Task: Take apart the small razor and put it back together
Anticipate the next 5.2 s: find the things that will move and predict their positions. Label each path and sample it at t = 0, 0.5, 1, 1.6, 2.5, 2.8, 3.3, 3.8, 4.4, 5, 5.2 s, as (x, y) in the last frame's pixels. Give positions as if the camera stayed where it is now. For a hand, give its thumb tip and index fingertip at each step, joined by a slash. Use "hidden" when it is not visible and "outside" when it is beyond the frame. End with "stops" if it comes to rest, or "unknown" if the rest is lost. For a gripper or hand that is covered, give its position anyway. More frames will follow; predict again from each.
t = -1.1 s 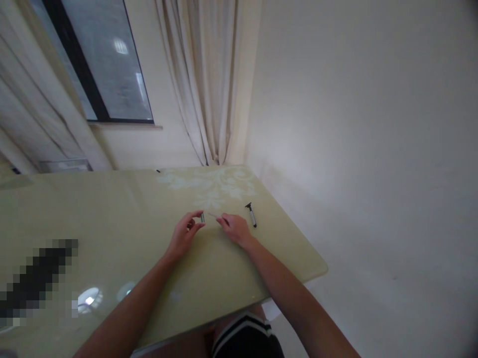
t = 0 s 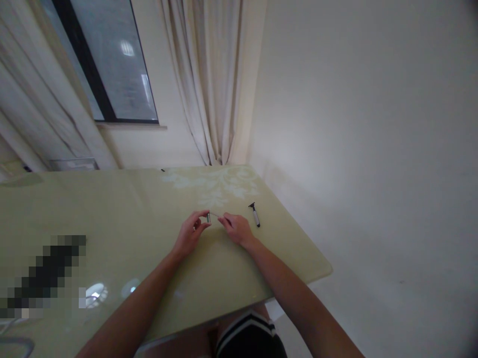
green and black razor cartridge: (208, 218) (208, 218) (207, 216) (207, 217) (208, 216) (208, 216) (209, 219) (209, 219) (226, 221) (239, 214) (240, 216)
white toothbrush with dark bristles: (220, 218) (219, 222) (221, 217) (220, 218) (220, 217) (220, 218) (218, 223) (219, 222) (264, 199) (265, 209) (264, 211)
left hand: (209, 222)/(209, 212) (209, 222)/(209, 212) (208, 221)/(208, 212) (207, 220)/(207, 211) (208, 220)/(208, 211) (208, 220)/(208, 211) (209, 221)/(209, 211) (210, 222)/(210, 212) (223, 228)/(229, 218) (242, 217)/(244, 214) (242, 220)/(244, 215)
right hand: (219, 220)/(224, 227) (218, 220)/(223, 227) (219, 220)/(223, 226) (217, 222)/(223, 228) (219, 221)/(224, 229) (220, 221)/(225, 228) (218, 222)/(223, 228) (218, 221)/(223, 227) (265, 200)/(259, 205) (265, 208)/(265, 209) (265, 211)/(264, 211)

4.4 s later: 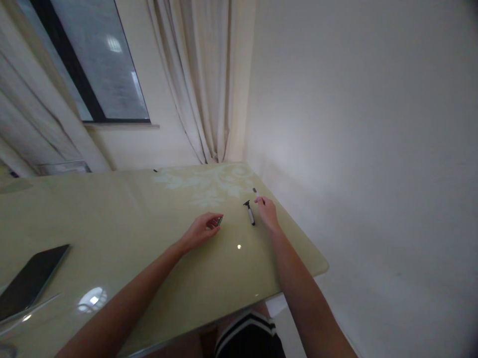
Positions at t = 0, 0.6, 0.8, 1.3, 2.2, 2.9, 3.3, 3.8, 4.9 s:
silver and black razor handle: (250, 215) (250, 215) (250, 215) (250, 215) (250, 210) (187, 219) (184, 225) (184, 225) (202, 219)
green and black razor cartridge: (220, 221) (235, 213) (235, 214) (235, 216) (191, 220) (167, 224) (167, 224) (165, 221) (165, 225)
green and black razor cartridge: (246, 203) (246, 203) (246, 203) (246, 203) (246, 203) (183, 212) (181, 212) (181, 212) (206, 201)
white toothbrush with dark bristles: (258, 197) (260, 207) (259, 209) (260, 209) hidden (263, 213) (263, 213) (240, 210) (197, 221)
left hand: (217, 228)/(223, 218) (237, 216)/(239, 213) (238, 219)/(239, 214) (237, 220)/(236, 214) (192, 222)/(191, 217) (168, 226)/(169, 220) (168, 226)/(169, 221) (168, 222)/(167, 219) (199, 227)/(194, 235)
right hand: (260, 198)/(254, 202) (260, 206)/(260, 206) (260, 208)/(259, 208) (263, 208)/(261, 208) (249, 211)/(248, 209) (188, 222)/(187, 217) (214, 211)/(216, 206) (243, 214)/(240, 210) (201, 212)/(201, 221)

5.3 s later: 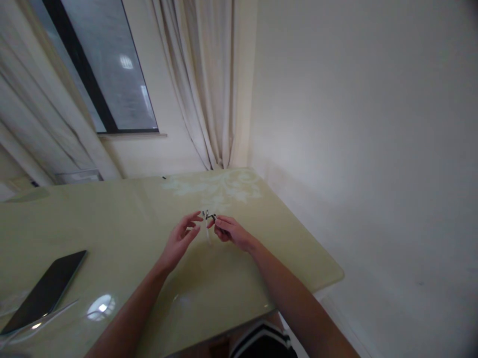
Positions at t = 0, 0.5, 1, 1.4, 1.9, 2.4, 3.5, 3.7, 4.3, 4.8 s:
silver and black razor handle: (216, 221) (213, 230) (214, 228) (255, 204) (267, 204) (243, 208) (226, 224) (225, 224) (216, 227) (215, 229)
green and black razor cartridge: (175, 231) (175, 231) (175, 231) (175, 231) (175, 231) (175, 231) (215, 231) (215, 232) (204, 225) (206, 229)
green and black razor cartridge: (206, 214) (202, 229) (199, 223) (236, 223) (252, 214) stops
left hand: (199, 225)/(200, 214) (207, 234)/(209, 222) (202, 230)/(203, 217) (237, 230)/(238, 219) (251, 221)/(247, 207) (175, 237)/(171, 227) (216, 237)/(215, 224) (216, 237)/(215, 224) (205, 230)/(204, 218) (208, 235)/(207, 222)
right hand: (215, 220)/(210, 227) (211, 227)/(216, 239) (212, 224)/(220, 235) (258, 192)/(249, 203) (271, 194)/(262, 203) (245, 197)/(239, 209) (216, 228)/(214, 234) (214, 229)/(213, 234) (217, 222)/(212, 232) (216, 224)/(216, 239)

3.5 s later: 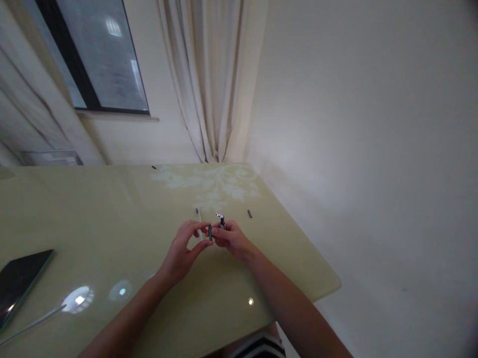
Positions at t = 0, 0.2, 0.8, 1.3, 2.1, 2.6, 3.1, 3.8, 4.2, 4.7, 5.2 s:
silver and black razor handle: (223, 225) (221, 224) (211, 228) (210, 229) (210, 231) (210, 229) (209, 229) (211, 228) (213, 230) (248, 204) (265, 212)
green and black razor cartridge: (210, 233) (210, 233) (198, 225) (200, 230) (200, 231) (198, 230) (199, 229) (199, 225) (201, 226) (239, 196) (259, 206)
left hand: (212, 240)/(210, 225) (211, 240)/(211, 225) (200, 232)/(198, 217) (202, 237)/(202, 221) (204, 238)/(202, 223) (201, 238)/(200, 223) (202, 236)/(200, 223) (202, 231)/(201, 219) (203, 230)/(202, 217) (203, 230)/(198, 226) (195, 234)/(190, 244)
right hand: (211, 230)/(208, 235) (210, 231)/(208, 235) (214, 224)/(206, 233) (212, 226)/(211, 241) (209, 230)/(213, 244) (208, 230)/(208, 241) (207, 231)/(208, 241) (208, 227)/(206, 232) (208, 227)/(207, 232) (241, 204)/(241, 214) (260, 206)/(262, 209)

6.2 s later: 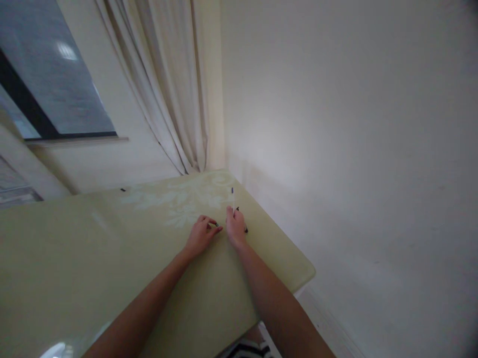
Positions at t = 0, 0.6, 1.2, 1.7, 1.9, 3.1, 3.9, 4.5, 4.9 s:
green and black razor cartridge: (214, 225) (181, 246) (187, 246) (187, 252) (184, 252) (165, 238) stops
white toothbrush with dark bristles: (226, 211) (198, 229) (203, 226) (200, 228) (197, 230) (189, 242) (190, 234) (189, 243) (190, 236)
left hand: (219, 226)/(216, 226) (184, 248)/(179, 239) (189, 253)/(186, 249) (189, 254)/(183, 250) (190, 255)/(189, 243) (169, 244)/(167, 233) stops

